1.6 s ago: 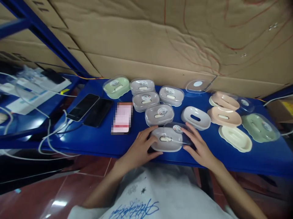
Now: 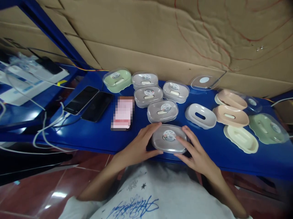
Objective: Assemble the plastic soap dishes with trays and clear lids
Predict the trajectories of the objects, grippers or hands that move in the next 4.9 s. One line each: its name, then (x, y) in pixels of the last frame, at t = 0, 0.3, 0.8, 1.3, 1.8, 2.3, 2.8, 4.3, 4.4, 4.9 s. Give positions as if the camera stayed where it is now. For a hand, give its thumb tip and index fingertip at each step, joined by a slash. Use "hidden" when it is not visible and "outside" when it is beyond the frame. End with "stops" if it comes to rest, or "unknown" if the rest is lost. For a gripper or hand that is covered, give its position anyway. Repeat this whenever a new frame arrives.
gray slotted soap tray: (169, 140) (169, 140) (171, 141) (169, 135) (187, 128) (196, 118) (205, 108) stops
clear lid with sticker: (170, 137) (169, 137) (171, 139) (169, 133) (187, 125) (196, 116) (206, 106) stops
gray slotted soap tray: (201, 116) (201, 116) (201, 116) (199, 117) (203, 108) (187, 135) (160, 136) (159, 129) (159, 129) (166, 130)
cream soap dish base: (241, 139) (241, 139) (241, 139) (241, 139) (241, 139) (241, 139) (241, 139) (225, 143) (202, 144) hidden
left hand: (161, 152)/(161, 124) (162, 152)/(162, 124) (162, 153)/(166, 129) (162, 145)/(162, 126) (178, 136)/(181, 118) (174, 132)/(179, 117) (156, 151)/(158, 141) (152, 140)/(158, 132) (152, 142)/(157, 132) (162, 142)/(168, 132)
right hand: (177, 154)/(176, 138) (176, 155)/(176, 138) (180, 156)/(176, 141) (193, 108)/(194, 98) (204, 116)/(201, 110) (195, 153)/(188, 144) (175, 151)/(170, 139) (222, 156)/(217, 144) (204, 158)/(197, 149) (175, 146)/(171, 133)

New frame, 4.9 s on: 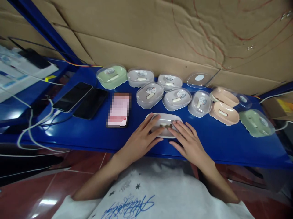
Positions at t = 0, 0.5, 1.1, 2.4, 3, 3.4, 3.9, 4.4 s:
gray slotted soap tray: (164, 126) (162, 124) (163, 126) (165, 120) (176, 83) stops
clear lid with sticker: (199, 80) (199, 80) (201, 81) (166, 117) (177, 79) stops
peach slotted soap tray: (224, 113) (224, 113) (224, 113) (224, 113) (221, 105) (200, 135) (168, 131) (207, 126)
cream soap dish base: hidden hidden hidden hidden hidden hidden (167, 149) (169, 140)
left hand: (160, 137)/(166, 127) (155, 135)/(159, 127) (155, 137)/(159, 122) (155, 138)/(153, 115) (156, 140)/(161, 128) (158, 144)/(165, 131) (156, 148)/(165, 126) (155, 150)/(166, 137)
right hand: (173, 141)/(168, 128) (174, 138)/(169, 131) (203, 75)/(209, 74) (170, 131)/(161, 122) (213, 104)/(216, 90) (200, 147)/(198, 137) (172, 145)/(166, 136) (212, 137)/(209, 126)

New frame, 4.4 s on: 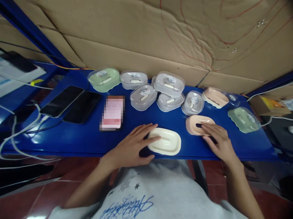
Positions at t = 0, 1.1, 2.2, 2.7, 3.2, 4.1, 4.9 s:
peach slotted soap tray: (200, 125) (204, 127) (162, 131) (160, 132) (161, 133) (160, 133) (158, 134)
cream soap dish base: (164, 141) (159, 130) (156, 142) hidden hidden hidden hidden
clear lid with sticker: hidden hidden (195, 87) (195, 87) (194, 88) (162, 128) (160, 132)
peach slotted soap tray: (216, 97) (210, 103) (212, 105) stops
left hand: (151, 151)/(161, 138) (151, 139)/(153, 129) (152, 143)/(155, 121) (151, 144)/(158, 130) (150, 144)/(158, 130) (152, 145)/(153, 124) (151, 142)/(153, 122)
right hand: (206, 136)/(202, 126) (208, 94)/(209, 90) (170, 141)/(161, 134) (183, 120)/(175, 113) (194, 91)/(190, 87) (168, 145)/(161, 135) (171, 144)/(159, 141)

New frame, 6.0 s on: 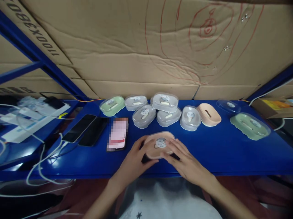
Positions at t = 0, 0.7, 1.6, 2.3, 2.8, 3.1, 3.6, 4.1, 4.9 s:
gray slotted soap tray: (190, 119) (190, 118) (184, 108) stops
clear lid with sticker: (191, 116) (191, 115) (184, 106) stops
peach slotted soap tray: (159, 146) (135, 98) stops
clear lid with sticker: (160, 143) (135, 94) stops
peach slotted soap tray: (209, 114) (209, 114) (190, 138) (193, 126) (193, 126) (185, 126) (168, 134) (166, 135) (165, 137)
cream soap dish base: hidden hidden (188, 148) (167, 144) (165, 138) (163, 137) hidden hidden hidden
clear lid with sticker: (228, 106) (228, 106) (228, 106) (225, 106) (204, 117) (202, 117) (202, 117) (202, 117) (208, 119)
left hand: (155, 158)/(154, 140) (133, 105)/(126, 90) (165, 149)/(171, 138) (161, 156)/(161, 150) (155, 150)/(161, 143) (156, 146)/(165, 132) (160, 150)/(169, 132) (160, 149)/(168, 133) (160, 150)/(161, 122)
right hand: (174, 159)/(160, 153) (188, 134)/(186, 121) (197, 145)/(191, 135) (222, 108)/(228, 102) (199, 129)/(194, 121) (191, 136)/(181, 131) (173, 147)/(162, 143) (173, 148)/(161, 145) (206, 127)/(206, 112)

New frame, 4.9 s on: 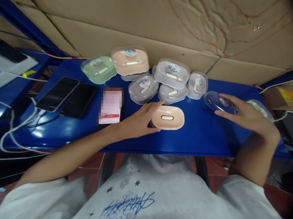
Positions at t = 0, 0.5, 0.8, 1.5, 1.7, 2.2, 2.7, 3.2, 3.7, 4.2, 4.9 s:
gray slotted soap tray: (172, 75) (172, 75) (172, 75) (172, 75) (172, 75) (172, 75) (172, 75) (178, 70) (182, 80) (178, 108) (171, 121)
clear lid with sticker: (173, 69) (173, 69) (173, 69) (173, 69) (173, 69) (173, 69) (173, 69) (179, 65) (183, 75) (178, 93) (162, 85)
clear lid with sticker: (144, 86) (144, 86) (144, 86) (146, 85) (146, 87) (137, 83) (126, 84) stops
peach slotted soap tray: (168, 117) (171, 121) (169, 122) (210, 105) (209, 106) (206, 104) (203, 103) (216, 107) stops
clear lid with sticker: (220, 103) (173, 119) (172, 120) (212, 102) (212, 102) (220, 94) stops
left hand: (159, 130)/(166, 100) (165, 135)/(168, 102) (164, 136)/(172, 108) (147, 100)/(145, 84) (147, 99)/(143, 87) (142, 93)/(142, 87) (142, 99)/(144, 97) (141, 96)/(149, 89) (154, 109)/(161, 100) (158, 114)/(164, 105) (168, 133)/(170, 129)
right hand: (214, 112)/(217, 95) (173, 135)/(167, 118) (173, 135)/(165, 119) (212, 112)/(213, 96) (213, 106)/(215, 92) (199, 114)/(199, 102) (204, 109)/(199, 98) (180, 83)/(181, 64) (191, 85)/(186, 71) (177, 103)/(177, 101) (183, 108)/(171, 100)

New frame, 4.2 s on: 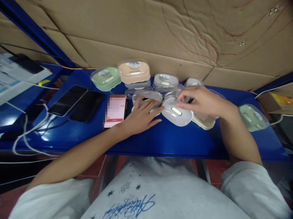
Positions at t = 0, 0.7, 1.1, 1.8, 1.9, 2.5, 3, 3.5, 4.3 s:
gray slotted soap tray: (194, 85) (194, 85) (194, 85) (194, 85) (194, 85) (194, 85) (190, 89) (189, 87) (200, 85)
clear lid with sticker: (194, 82) (194, 82) (194, 82) (194, 82) (194, 82) (195, 87) (220, 92) stops
gray slotted soap tray: (177, 112) (171, 124) (170, 118) (172, 120) stops
clear lid with sticker: (176, 99) (163, 92) stops
gray slotted soap tray: (173, 100) (173, 100) (173, 100) (179, 102) (180, 103) stops
left hand: (159, 119)/(164, 109) (169, 136)/(170, 132) (162, 126)/(168, 127) (164, 142)/(167, 141) (164, 141)/(167, 141) (163, 139)/(164, 139) stops
right hand: (176, 107)/(177, 106) (182, 113)/(171, 106) (180, 110)/(177, 102) (179, 112)/(174, 104) (179, 111)/(175, 105) (191, 91)/(197, 80) (192, 96)/(189, 92) (186, 93)/(186, 89) (167, 88)/(161, 77)

